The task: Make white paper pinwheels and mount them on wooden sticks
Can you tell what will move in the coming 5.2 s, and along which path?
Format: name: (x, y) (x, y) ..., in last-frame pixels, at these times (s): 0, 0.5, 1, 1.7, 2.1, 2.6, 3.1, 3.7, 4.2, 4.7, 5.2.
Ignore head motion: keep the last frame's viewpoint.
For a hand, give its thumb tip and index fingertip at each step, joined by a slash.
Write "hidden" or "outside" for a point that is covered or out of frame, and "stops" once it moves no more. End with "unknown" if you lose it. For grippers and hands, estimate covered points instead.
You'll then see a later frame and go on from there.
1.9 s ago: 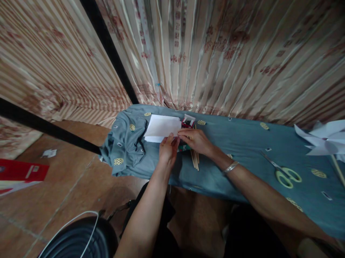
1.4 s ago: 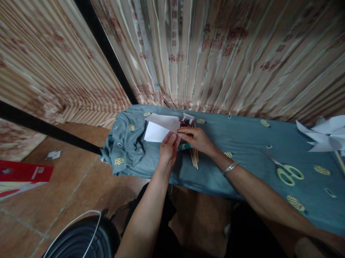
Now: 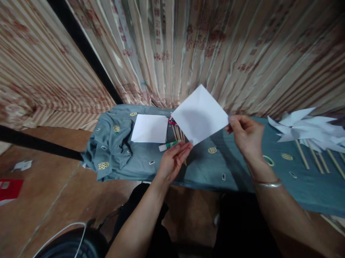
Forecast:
white square paper sheet: (200, 115) (221, 148) (208, 146) (224, 164) (224, 163) (216, 162) stops
left hand: (178, 144)/(183, 141) (207, 159)/(198, 136) (195, 156)/(206, 147) (208, 164)/(206, 154) (211, 166)/(216, 154) (222, 193)/(225, 171) (220, 194)/(226, 173) (218, 196)/(225, 175) (218, 195)/(225, 175) (217, 193)/(224, 175) (214, 189)/(223, 174)
right hand: (230, 117)/(226, 123) (229, 172)/(222, 170) (234, 179)/(230, 168) (236, 176)/(235, 164) (235, 175)/(233, 160) (232, 174)/(226, 163) (230, 174)/(223, 162) (238, 171)/(235, 161) (236, 171)/(231, 160) (236, 170)/(230, 161) (234, 186)/(223, 175)

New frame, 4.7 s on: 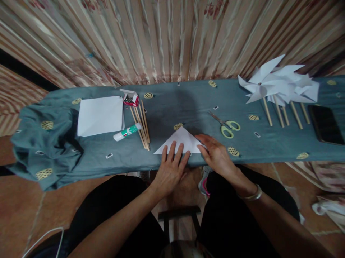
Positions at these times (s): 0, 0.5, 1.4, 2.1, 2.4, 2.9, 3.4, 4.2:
white square paper sheet: (181, 142) (181, 141) (182, 143) (187, 145) (193, 148) (185, 150) (183, 151) (183, 148)
left hand: (185, 171)/(189, 152) (182, 168)/(188, 152) (169, 170)/(172, 154) (178, 167)/(187, 153) (186, 169)/(195, 157) (184, 172)/(194, 162) (178, 173)/(186, 159) (177, 172)/(184, 158)
right hand: (199, 146)/(194, 137) (197, 161)/(187, 153) (208, 152)/(205, 140) (207, 164)/(198, 156) (211, 163)/(206, 161) (184, 148)/(180, 149) (177, 144)/(172, 141) (175, 143)/(170, 138)

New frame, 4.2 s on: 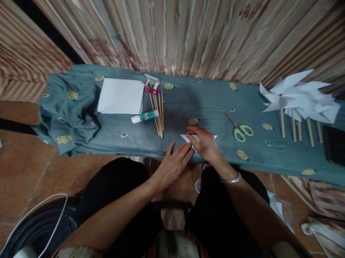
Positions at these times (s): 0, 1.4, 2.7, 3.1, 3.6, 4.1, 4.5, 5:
left hand: (185, 162)/(194, 150) (185, 161)/(193, 151) (182, 156)/(189, 140) (182, 156)/(189, 139) (180, 156)/(191, 140) (181, 154)/(191, 140) stops
right hand: (188, 135)/(184, 129) (188, 131)/(186, 125) (188, 130)/(185, 125) (196, 131)/(191, 124) (208, 155)/(198, 144) (194, 168)/(189, 154) (188, 163)/(190, 145) (187, 172)/(194, 155)

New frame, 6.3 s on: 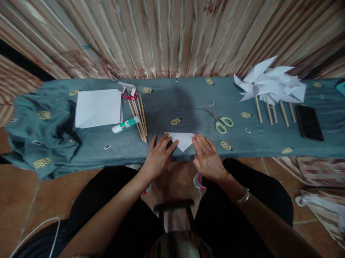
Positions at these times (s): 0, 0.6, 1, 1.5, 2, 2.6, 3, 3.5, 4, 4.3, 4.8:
white square paper sheet: (183, 140) (183, 141) (182, 140) (182, 141) (183, 141) (182, 141) (181, 141) (180, 122) (178, 124) (175, 116) (182, 122)
left hand: (169, 155)/(178, 142) (168, 156)/(178, 143) (168, 157)/(175, 139) (168, 157)/(175, 140) (168, 157)/(173, 139) (169, 156)/(174, 135) (173, 148)/(163, 126) (169, 124)/(175, 124) (171, 128)/(170, 126) (159, 119)/(158, 120) (165, 122)/(165, 124)
right hand: (195, 156)/(191, 138) (193, 159)/(188, 143) (196, 156)/(188, 141) (194, 155)/(188, 141) (196, 159)/(188, 148) (188, 148)/(190, 131) (190, 142)/(188, 137) (194, 130)/(188, 130) (188, 134)/(181, 133) (189, 133)/(186, 125) (195, 128)/(195, 119)

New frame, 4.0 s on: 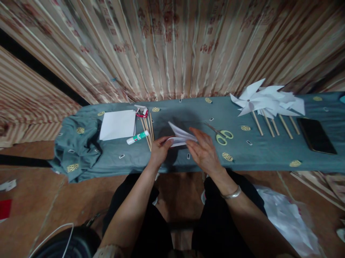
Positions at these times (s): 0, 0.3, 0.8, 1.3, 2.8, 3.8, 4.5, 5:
white square paper sheet: (181, 136) (178, 130) (183, 134) (182, 135) (172, 116) stops
green-handled scissors: (219, 134) (219, 134) (219, 134) (219, 134) (206, 138) (192, 145) stops
left hand: (174, 139)/(174, 138) (165, 132)/(164, 133) (170, 135)/(170, 136) (166, 131)/(170, 133) (164, 122)/(165, 119) stops
right hand: (189, 145)/(183, 143) (189, 143)/(188, 137) (195, 140)/(195, 132) (197, 142)/(197, 134) (206, 141)/(206, 137) (192, 149)/(185, 147) stops

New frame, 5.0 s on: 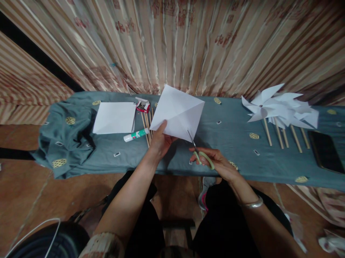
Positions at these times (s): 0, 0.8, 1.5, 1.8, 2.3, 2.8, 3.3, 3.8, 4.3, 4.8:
white square paper sheet: (177, 114) (177, 114) (175, 114) (175, 114) (178, 116) (180, 118) (182, 118) (183, 120) (185, 122) (186, 122)
left hand: (167, 120)/(168, 118) (177, 126)/(166, 112) (176, 126)/(167, 113) (176, 126)/(166, 113) (179, 129)/(170, 116) (180, 130)/(172, 117) (181, 131)/(174, 120) (183, 132)/(175, 121) (185, 133)/(178, 123) (186, 134)/(178, 123)
right hand: (197, 158)/(189, 152) (196, 161)/(189, 152) (193, 161)/(187, 152) (193, 160)/(187, 152) (194, 160)/(188, 151) (193, 159)/(188, 151) (193, 159)/(189, 153) (193, 159)/(189, 155) (194, 157)/(193, 159) (193, 155)/(192, 158)

